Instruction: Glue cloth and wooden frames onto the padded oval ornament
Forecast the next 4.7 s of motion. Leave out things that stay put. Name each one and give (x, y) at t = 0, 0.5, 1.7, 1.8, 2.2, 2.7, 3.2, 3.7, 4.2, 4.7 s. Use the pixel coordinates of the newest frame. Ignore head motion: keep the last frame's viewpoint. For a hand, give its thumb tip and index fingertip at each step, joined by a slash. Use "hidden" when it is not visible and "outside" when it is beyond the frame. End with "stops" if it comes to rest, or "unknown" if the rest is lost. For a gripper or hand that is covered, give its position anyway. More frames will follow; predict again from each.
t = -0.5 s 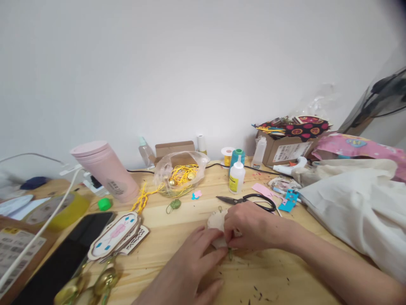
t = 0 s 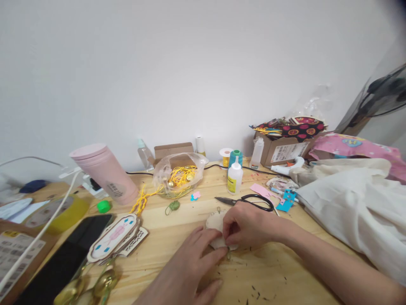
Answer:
black scissors: (246, 202) (246, 202) (246, 202) (246, 202) (246, 202) (246, 202) (246, 202) (246, 202) (246, 202) (274, 225)
left hand: (212, 281)/(230, 253) (212, 281)/(230, 259) (216, 290)/(233, 260) (216, 288)/(233, 259) (198, 259)/(200, 243) (186, 232)/(186, 248) (207, 205)/(206, 207) (185, 185)/(188, 197) (201, 193)/(199, 195) (209, 196)/(210, 195)
right hand: (231, 243)/(226, 243) (231, 243)/(226, 243) (230, 238)/(228, 240) (230, 236)/(228, 238) (229, 195)/(234, 205) (240, 185)/(254, 208) (234, 192)/(247, 215) (243, 179)/(247, 185) (252, 186)/(265, 197) (289, 206)/(281, 207)

